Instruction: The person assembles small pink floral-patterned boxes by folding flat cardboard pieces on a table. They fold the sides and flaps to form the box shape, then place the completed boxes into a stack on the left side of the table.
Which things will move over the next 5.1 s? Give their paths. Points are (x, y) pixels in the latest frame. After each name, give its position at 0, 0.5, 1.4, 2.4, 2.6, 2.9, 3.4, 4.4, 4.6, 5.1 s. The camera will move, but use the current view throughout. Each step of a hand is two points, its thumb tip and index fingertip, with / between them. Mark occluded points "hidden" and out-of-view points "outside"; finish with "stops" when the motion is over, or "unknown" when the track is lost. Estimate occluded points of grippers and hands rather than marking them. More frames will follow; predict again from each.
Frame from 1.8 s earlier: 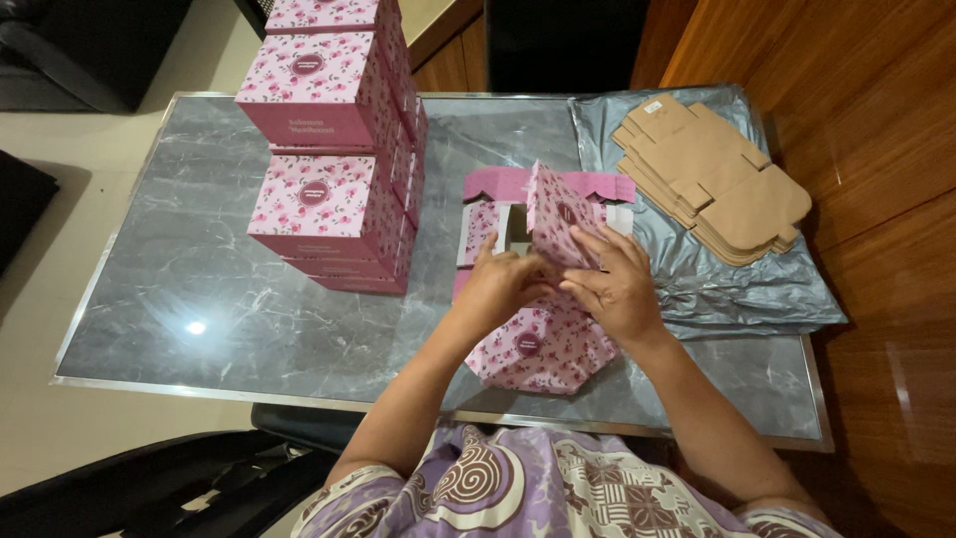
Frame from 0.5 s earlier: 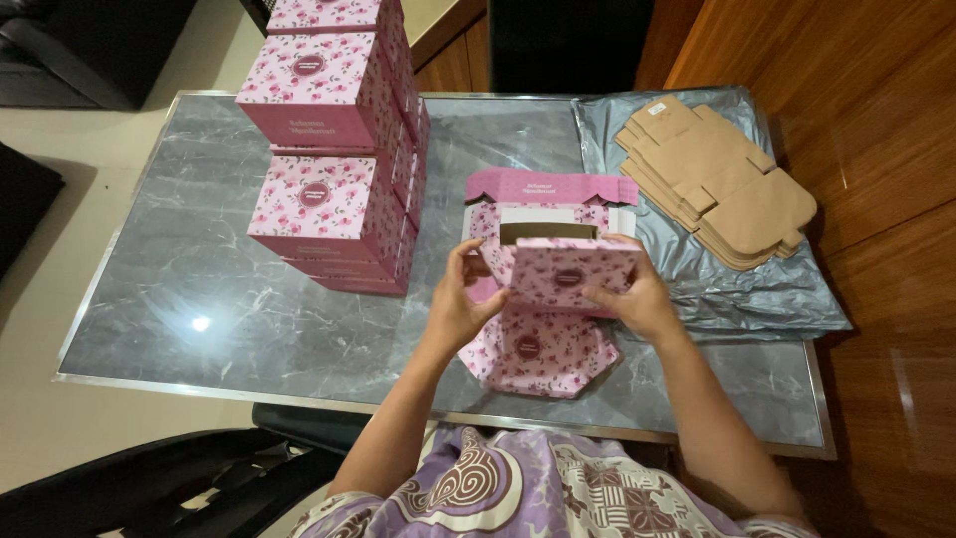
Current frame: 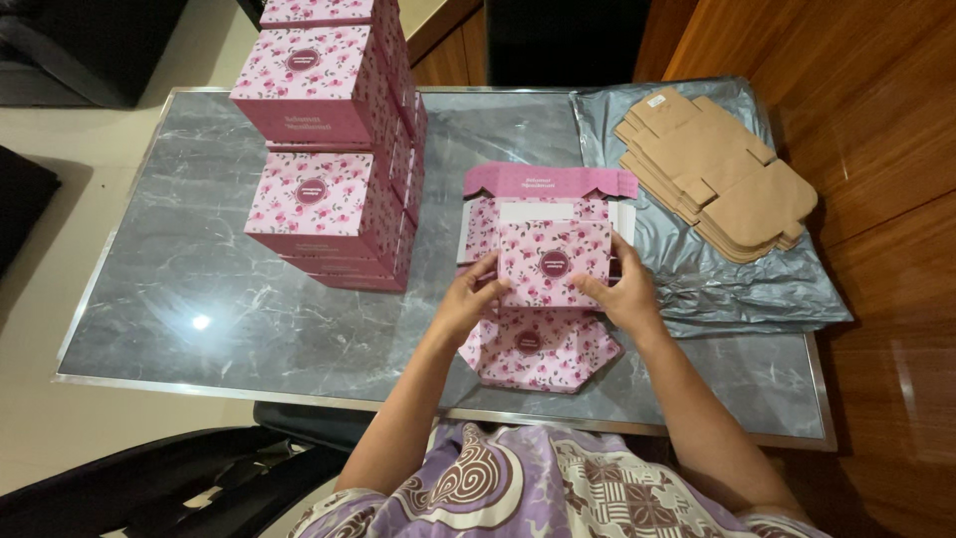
pink floral cardboard box: (554, 266) (555, 261) (579, 271) (564, 267) (566, 270) (559, 267) (536, 272) (546, 277) (549, 287) (550, 302)
left hand: (507, 283)/(500, 250) (501, 274)/(504, 253) (554, 321)/(518, 252) (536, 312)/(511, 256) (536, 308)/(523, 270) (528, 304)/(497, 253) (497, 318)/(479, 251) (501, 317)/(494, 244) (520, 306)/(491, 231) (514, 289)/(520, 259)
right hand: (571, 281)/(609, 231) (571, 278)/(604, 243) (602, 302)/(628, 264) (583, 310)/(613, 274) (584, 308)/(613, 274) (584, 308)/(610, 276) (561, 314)/(603, 287) (594, 304)/(605, 252) (597, 296)/(597, 261) (589, 294)/(589, 267)

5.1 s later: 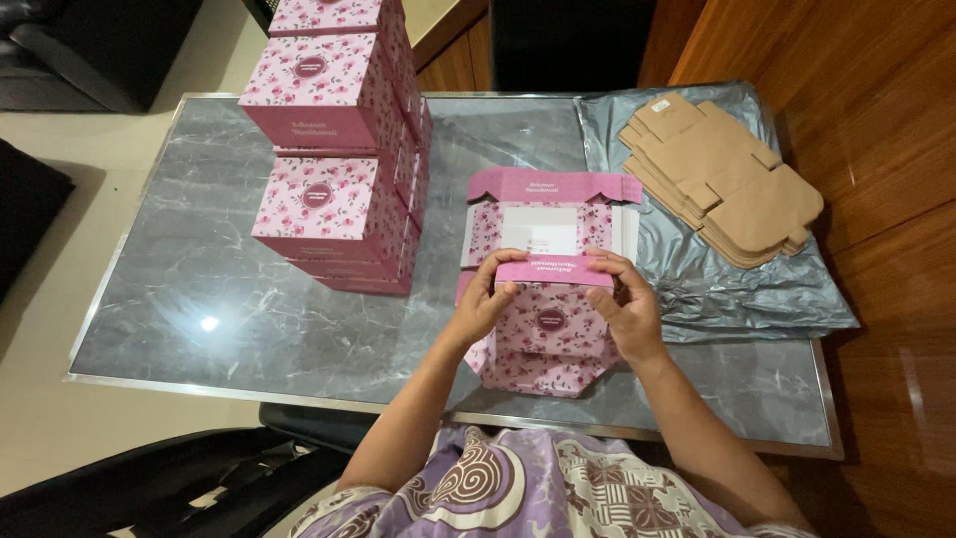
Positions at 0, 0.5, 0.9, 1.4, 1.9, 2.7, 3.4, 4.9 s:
pink floral cardboard box: (553, 302) (529, 285) (465, 234) (304, 175) (315, 167) stops
pink floral cardboard box blank: (550, 244) (550, 244) (550, 244) (550, 244) (550, 244) (550, 244) (550, 244) (558, 286)
left hand: (516, 289)/(521, 260) (478, 288)/(463, 240) (416, 279)/(368, 222) (212, 195)/(168, 162) (220, 223)/(141, 215) (502, 317)/(469, 280) (476, 329)/(460, 282) (454, 284)/(450, 261)
right hand: (590, 293)/(590, 266) (574, 296)/(584, 252) (516, 256)/(524, 218) (369, 189)/(362, 166) (396, 200)/(388, 178) (556, 332)/(556, 295) (543, 330)/(542, 291) (557, 333)/(559, 331)

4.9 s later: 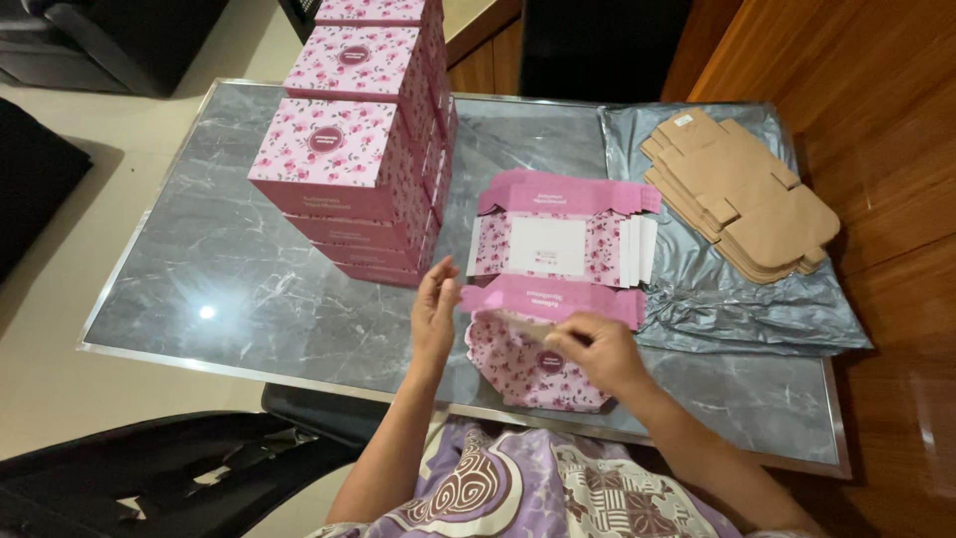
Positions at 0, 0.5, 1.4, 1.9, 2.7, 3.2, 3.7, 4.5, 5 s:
pink floral cardboard box blank: (554, 291) (655, 201) (565, 218) (562, 215) (561, 215) (556, 209) (553, 209) (554, 257) (554, 256)
left hand: (452, 283)/(449, 260) (544, 305)/(534, 263) (551, 321)/(548, 310) (545, 314)/(538, 305) (530, 311)/(515, 260) (568, 333)/(546, 275) (567, 326)/(551, 274) (531, 336)/(490, 285) (548, 332)/(556, 278)
right hand: (550, 339)/(553, 339) (721, 277)/(729, 261) (577, 326)/(587, 317) (585, 315)/(602, 311) (606, 310)/(654, 264) (569, 322)/(581, 274) (569, 303)/(583, 266) (591, 327)/(592, 298) (583, 323)/(571, 297)

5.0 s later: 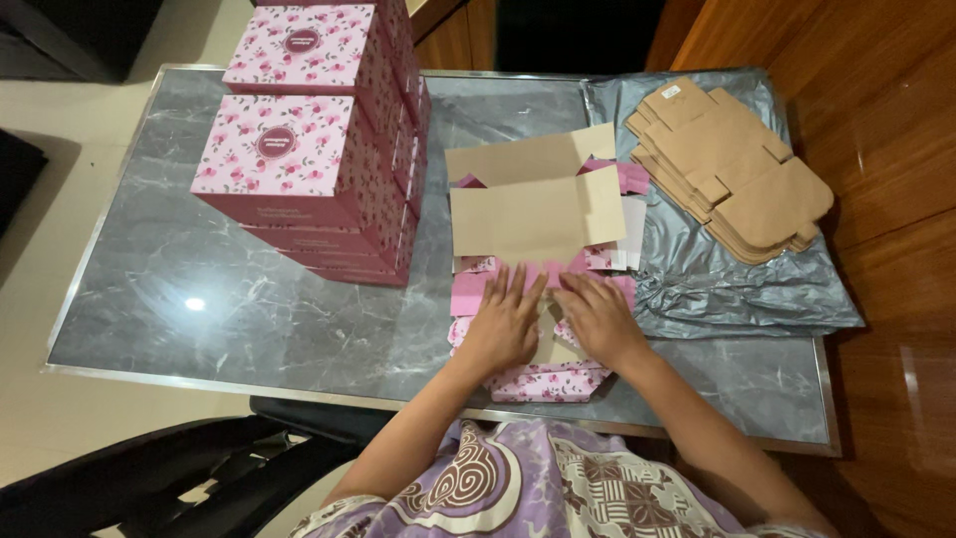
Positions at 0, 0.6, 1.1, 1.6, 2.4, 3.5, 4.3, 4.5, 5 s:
pink floral cardboard box blank: (538, 247) (541, 241) (544, 267) (544, 267) (554, 269) (550, 267) (544, 226) (547, 235) (568, 251)
left hand: (535, 325)/(540, 271) (562, 298)/(555, 245) (529, 318)/(475, 269) (535, 321)/(506, 252) (528, 250)/(517, 211) (559, 220)/(524, 159) (491, 258)/(431, 218) (484, 261)/(424, 214) (495, 270)/(480, 222)
right hand: (570, 313)/(557, 288) (565, 274)/(564, 266) (573, 304)/(607, 271) (563, 303)/(590, 255) (570, 227)/(575, 214) (564, 237)/(548, 187) (549, 270)/(544, 228) (546, 275)/(535, 236) (542, 314)/(521, 289)

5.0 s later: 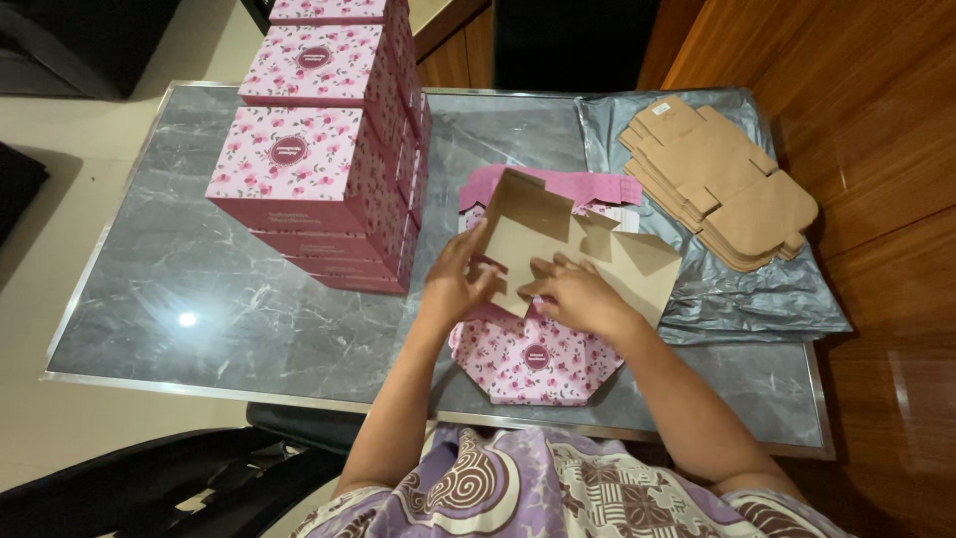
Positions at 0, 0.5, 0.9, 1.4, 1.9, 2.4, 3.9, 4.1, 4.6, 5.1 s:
pink floral cardboard box blank: (568, 254) (565, 251) (570, 257) (577, 261) (567, 225) (533, 228) (541, 251) (540, 253) (563, 223) (550, 231)
left hand: (495, 272)/(482, 225) (484, 294)/(482, 284) (504, 309)/(495, 305) (512, 351)/(521, 340) (551, 295)/(549, 283) (533, 300)/(561, 299) (563, 284)/(577, 271) (571, 289)/(587, 280) (589, 318)/(592, 305) (491, 268)/(507, 237)
right hand: (541, 316)/(521, 292) (598, 287)/(592, 260) (601, 342)/(573, 311) (586, 295)/(588, 284) (568, 322)/(589, 299) (563, 331)/(584, 300) (586, 325)/(582, 304) (586, 322)/(584, 300) (583, 317)/(595, 282) (619, 302)/(615, 277)

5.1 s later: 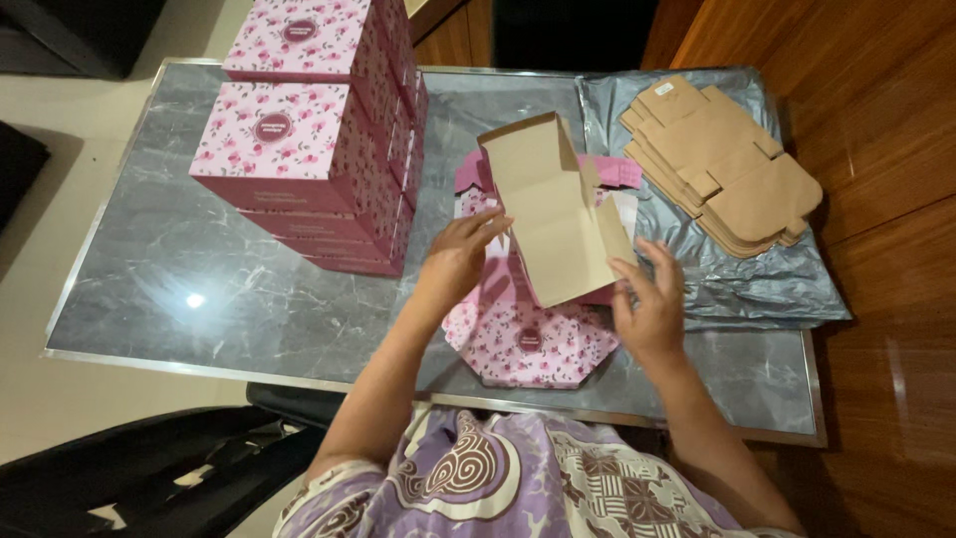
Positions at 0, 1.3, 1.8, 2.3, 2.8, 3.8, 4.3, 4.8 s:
left hand: (489, 254)/(505, 222) (547, 270)/(555, 265) (508, 255)/(522, 218) (544, 294)/(540, 281) (556, 261)/(555, 250) (540, 255)/(495, 204) (539, 258)/(489, 204) (536, 263)/(483, 203)
right hand: (619, 289)/(615, 264) (592, 293)/(604, 288) (599, 285)/(599, 273) (596, 263)/(588, 257) (566, 290)/(589, 273) (562, 303)/(569, 290) stops

